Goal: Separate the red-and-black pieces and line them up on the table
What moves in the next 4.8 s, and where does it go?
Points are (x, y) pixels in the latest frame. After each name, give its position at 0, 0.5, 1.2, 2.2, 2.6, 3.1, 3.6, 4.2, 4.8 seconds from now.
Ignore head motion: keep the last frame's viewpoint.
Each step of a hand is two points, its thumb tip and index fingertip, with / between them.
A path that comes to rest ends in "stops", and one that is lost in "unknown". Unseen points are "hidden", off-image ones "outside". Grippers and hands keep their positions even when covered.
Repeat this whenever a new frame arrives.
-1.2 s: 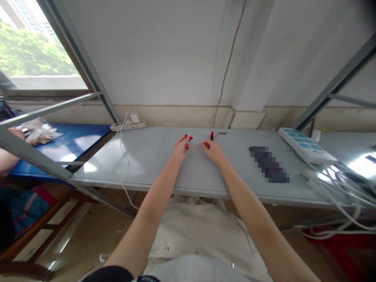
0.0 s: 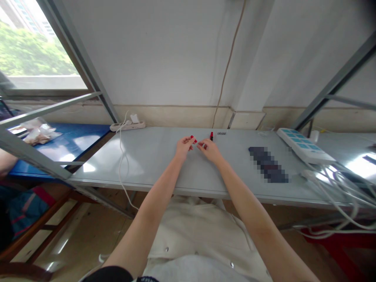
small red cylinder: (192, 138) (208, 143) (208, 144) (203, 140) (202, 141) (201, 142) (205, 144) (196, 141) (177, 140)
left hand: (196, 138)/(194, 140) (210, 146)/(208, 144) (211, 147)/(211, 143) (201, 141)/(200, 140) (199, 141)/(197, 140) (199, 141)/(199, 139) (203, 145)/(205, 143) (200, 144)/(200, 144) (178, 141)/(177, 143)
right hand: (198, 146)/(197, 145) (214, 148)/(214, 148) (215, 148)/(215, 147) (210, 149)/(210, 148) (207, 149)/(208, 149) (206, 150)/(207, 149) (204, 147)/(206, 147) (201, 148)/(202, 146) (216, 140)/(216, 141)

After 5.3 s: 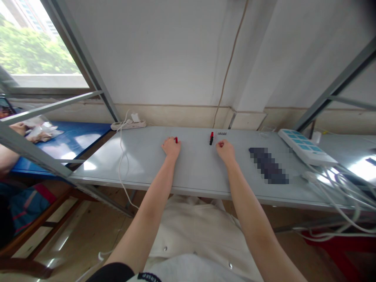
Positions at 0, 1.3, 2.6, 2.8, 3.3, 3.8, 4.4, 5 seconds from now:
small black cylinder: (211, 143) (211, 142) (203, 140) (204, 138) (208, 140) (209, 139) (208, 140) (184, 140)
left hand: (179, 141)/(176, 140) (211, 144)/(212, 143) (201, 141)/(200, 140) (202, 144)/(203, 135) (200, 149)/(207, 137) (200, 150)/(208, 137) (206, 137)/(207, 135) (184, 136)/(183, 136)
right hand: (218, 145)/(218, 144) (216, 146)/(217, 145) (207, 147)/(208, 148) (207, 147)/(208, 147) (209, 145)/(209, 146) (209, 144)/(209, 145) (209, 145)/(209, 145) (206, 146)/(206, 146)

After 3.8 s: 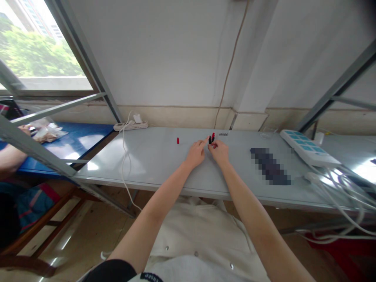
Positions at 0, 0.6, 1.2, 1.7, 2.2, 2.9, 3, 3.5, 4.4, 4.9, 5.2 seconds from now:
small black cylinder: (210, 140) (209, 141) (185, 141) (182, 141) stops
small black cylinder: (213, 139) (213, 139) (213, 139) (213, 139) (213, 139) (213, 139) (213, 139) (213, 139) (213, 140) (204, 142) (201, 141)
left hand: (201, 151)/(209, 137) (207, 137)/(208, 136) (185, 137)/(185, 137) (182, 138)/(181, 137) (182, 138)/(182, 138) (181, 139)/(182, 138) (181, 139)/(182, 138) (195, 137)/(196, 134) (212, 142)/(213, 140) (203, 145)/(203, 142) (200, 145)/(199, 142)

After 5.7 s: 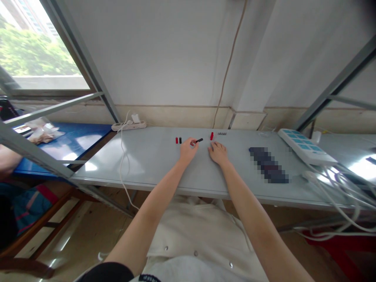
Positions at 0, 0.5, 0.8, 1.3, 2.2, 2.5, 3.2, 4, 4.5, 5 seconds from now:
small black cylinder: (200, 140) (199, 140) (199, 140) (199, 139) (207, 139) (208, 139) (205, 137) (185, 141) (185, 140) hidden
left hand: (197, 143)/(197, 141) (196, 143)/(196, 141) (196, 143)/(196, 140) (196, 141)/(195, 140) (203, 146)/(205, 137) (205, 137)/(205, 136) (203, 134)/(203, 133) (184, 139)/(186, 138) (183, 139)/(186, 138) (197, 138)/(199, 136)
right hand: (209, 147)/(210, 143) (213, 138)/(214, 140) (211, 137)/(212, 141) (212, 138)/(213, 141) stops

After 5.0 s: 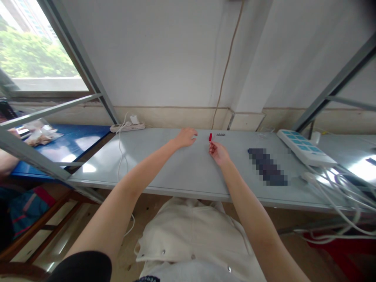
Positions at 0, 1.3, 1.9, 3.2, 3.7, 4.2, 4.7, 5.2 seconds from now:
small red cylinder: (210, 139) (210, 139) (206, 139) (198, 141) (199, 140) (200, 140) (206, 140) (206, 141)
left hand: (195, 139)/(197, 137) (210, 140)/(211, 138) (204, 141)/(205, 139) (195, 141)/(195, 141) (194, 140)/(194, 140) (195, 140)/(196, 140) (204, 148)/(203, 137) (203, 142)/(203, 140)

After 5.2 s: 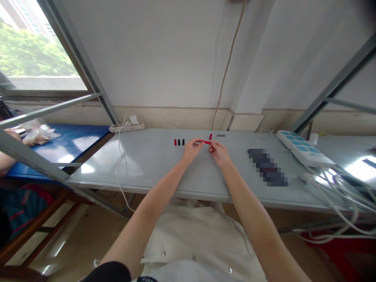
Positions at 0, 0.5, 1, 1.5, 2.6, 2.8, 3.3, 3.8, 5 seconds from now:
small red cylinder: (207, 142) (202, 139) (188, 143) stops
small red cylinder: (211, 136) (211, 136) (211, 136) (211, 136) (211, 136) (210, 136) (206, 136) (203, 146) (202, 143)
left hand: (204, 143)/(204, 141) (200, 137)/(200, 136) (187, 140)/(188, 140) (187, 141)/(189, 139) (202, 149)/(205, 149) (202, 149)/(204, 149) (200, 148)/(202, 141) (202, 149)/(204, 146) (200, 144)/(200, 142)
right hand: (211, 139)/(212, 144) (212, 140)/(212, 143) (211, 142)/(211, 144) (211, 143)/(211, 144) (214, 140)/(216, 138) (208, 139)/(213, 138) (204, 138)/(205, 137) (205, 148)/(203, 147) (205, 147)/(202, 146)

